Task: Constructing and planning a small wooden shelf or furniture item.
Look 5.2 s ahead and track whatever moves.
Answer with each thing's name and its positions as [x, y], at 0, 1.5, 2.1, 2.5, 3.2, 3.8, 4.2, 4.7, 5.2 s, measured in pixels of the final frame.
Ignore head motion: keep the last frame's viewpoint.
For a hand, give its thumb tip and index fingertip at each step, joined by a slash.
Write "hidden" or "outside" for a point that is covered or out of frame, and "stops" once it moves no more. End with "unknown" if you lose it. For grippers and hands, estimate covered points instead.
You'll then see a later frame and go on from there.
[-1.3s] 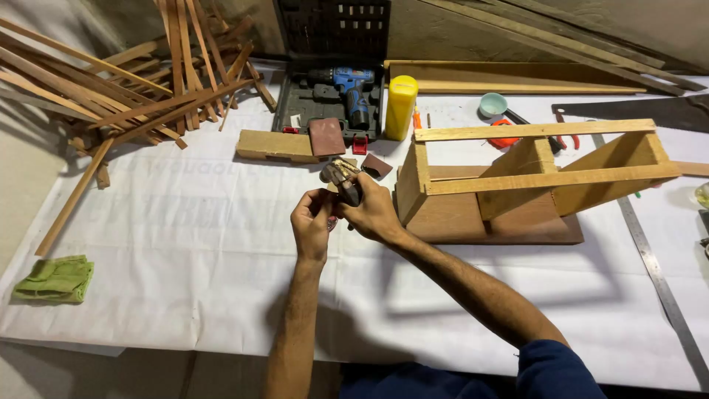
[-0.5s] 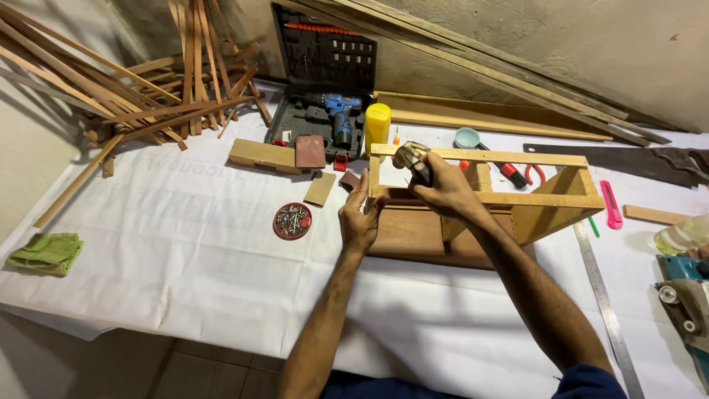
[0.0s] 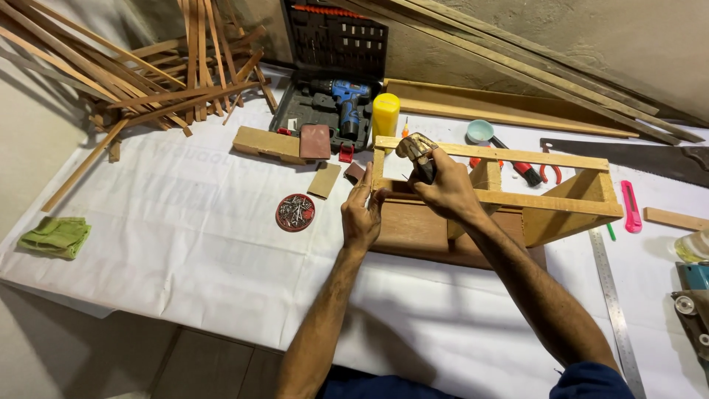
claw hammer with black handle: [420, 156] [411, 159] [399, 161] [398, 145] [395, 151] [398, 149] [399, 149] [401, 147] [407, 163]
left hand: [386, 190]/[368, 164] [388, 187]/[363, 169] [390, 189]/[368, 170] [392, 186]/[369, 173] [379, 184]/[381, 173] [373, 185]/[373, 181] stops
right hand: [418, 183]/[423, 166] [403, 185]/[415, 173] [397, 185]/[404, 171] [389, 168]/[388, 165] [386, 179]/[388, 169] [389, 167]/[391, 167] [389, 167]/[389, 166] [392, 177]/[398, 160] [401, 188]/[410, 174]

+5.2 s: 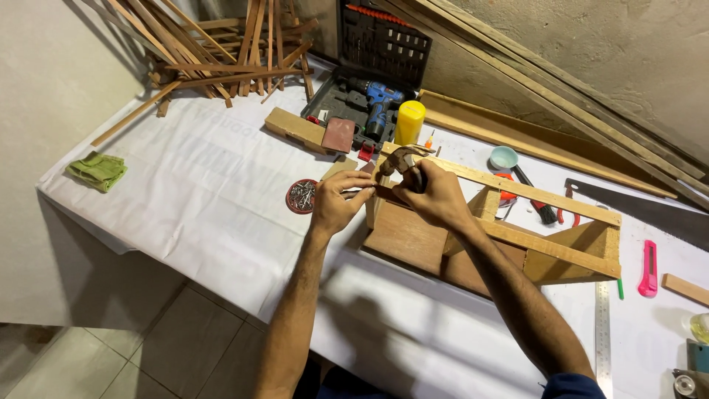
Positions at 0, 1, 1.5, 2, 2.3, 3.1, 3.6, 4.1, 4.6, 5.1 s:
claw hammer with black handle: [407, 167] [420, 169] [421, 166] [421, 165] [418, 168] [414, 171] [382, 163] [383, 157] [382, 169] [392, 159]
left hand: [371, 189]/[373, 181] [374, 195]/[369, 173] [375, 189]/[365, 164] [374, 187]/[362, 164] [376, 186]/[363, 166] [373, 186]/[363, 169] [377, 186]/[366, 172] [378, 183]/[369, 170] [378, 189]/[373, 180] [379, 183]/[368, 170]
right hand: [396, 191]/[408, 179] [411, 194]/[424, 183] [405, 195]/[422, 174] [404, 196]/[420, 175] [405, 198]/[420, 176] [402, 197]/[417, 184] [379, 178]/[396, 177] [380, 172]/[393, 173] [381, 185]/[396, 185] [387, 176]/[390, 172]

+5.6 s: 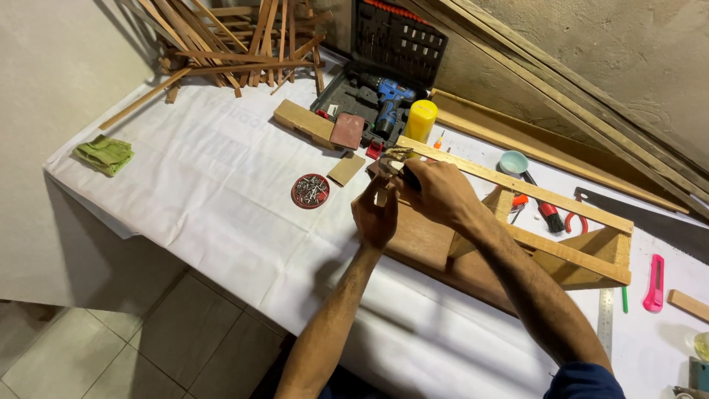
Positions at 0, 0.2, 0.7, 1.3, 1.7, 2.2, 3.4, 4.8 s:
claw hammer with black handle: [399, 167] [407, 162] [421, 162] [411, 175] [399, 180] [405, 172] [333, 165] [331, 193]
left hand: [395, 184]/[388, 168] [395, 183]/[386, 169] [396, 197]/[380, 164] [380, 202]/[394, 137] [378, 200]/[397, 138] [376, 201]/[394, 138] [329, 182]/[333, 173] [314, 196]/[317, 193]
right hand: [396, 183]/[412, 183] [404, 178]/[405, 170] [423, 185]/[424, 170] [405, 192]/[417, 177] [393, 200]/[407, 181] [399, 192]/[415, 175] [316, 183]/[336, 169] [324, 203]/[334, 193]

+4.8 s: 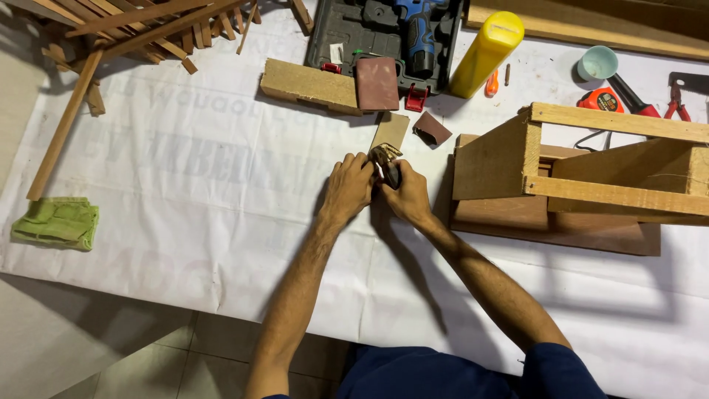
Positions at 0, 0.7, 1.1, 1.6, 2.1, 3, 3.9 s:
claw hammer with black handle: [387, 166] [455, 214] [620, 236] outside outside outside outside
left hand: [368, 178]/[370, 173] [411, 223]/[416, 217] [572, 273]/[577, 248] outside [656, 173]/[646, 162] [693, 185]/[675, 183] [707, 201]/[699, 194]
right hand: [382, 182]/[391, 166] [435, 245]/[455, 221] [585, 272]/[586, 249] outside [691, 228]/outside [687, 213]/outside [701, 213]/[704, 207]

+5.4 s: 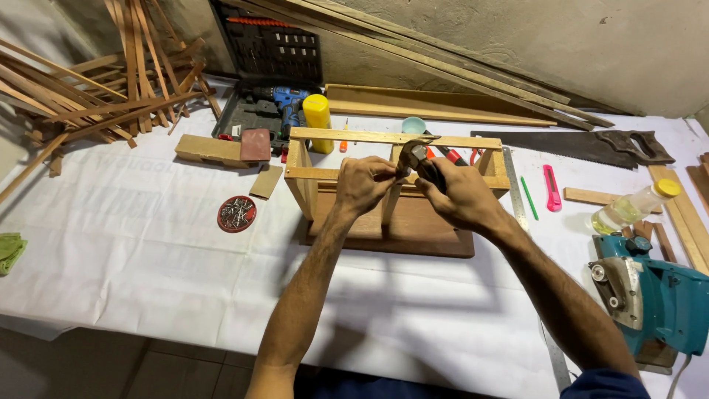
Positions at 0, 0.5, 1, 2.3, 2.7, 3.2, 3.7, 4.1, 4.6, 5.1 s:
right hand: [420, 185]/[432, 184] [425, 180]/[429, 170] [419, 184]/[429, 181] [430, 179]/[437, 168] [420, 185]/[428, 184] [423, 180]/[429, 173] [422, 184]/[429, 182] [428, 178]/[432, 174] [422, 186]/[428, 185] [421, 188]/[426, 187]

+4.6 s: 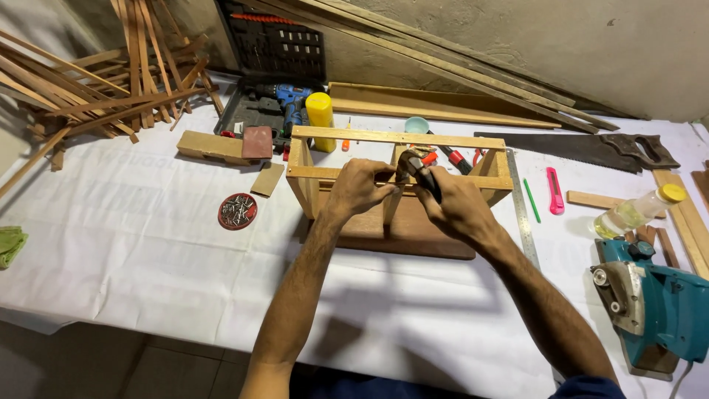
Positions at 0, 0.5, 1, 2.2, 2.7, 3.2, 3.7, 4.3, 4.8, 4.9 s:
claw hammer with black handle: [419, 168] [418, 172] [433, 157] [473, 148] [476, 190] [475, 197] [482, 205] [471, 221] [468, 219] [464, 224]
small three-tier wooden shelf: [398, 175] [398, 175] [398, 175] [367, 136] [393, 143] [400, 151] [402, 153] [405, 160] stops
left hand: [397, 189]/[398, 173] [396, 188]/[396, 175] [394, 191]/[391, 172] [354, 183]/[360, 158] [387, 186]/[393, 171] [389, 193]/[399, 178] [414, 222]/[417, 217] [412, 240]/[407, 220] [393, 232]/[404, 221] [403, 236]/[406, 222]
right hand: [422, 190]/[428, 189] [421, 192]/[426, 191] [425, 176]/[436, 167] [448, 166]/[456, 155] [452, 197]/[459, 191] [454, 205]/[456, 199] [461, 210]/[467, 209] [462, 233]/[476, 225] [461, 235]/[477, 215] [442, 227]/[460, 198]

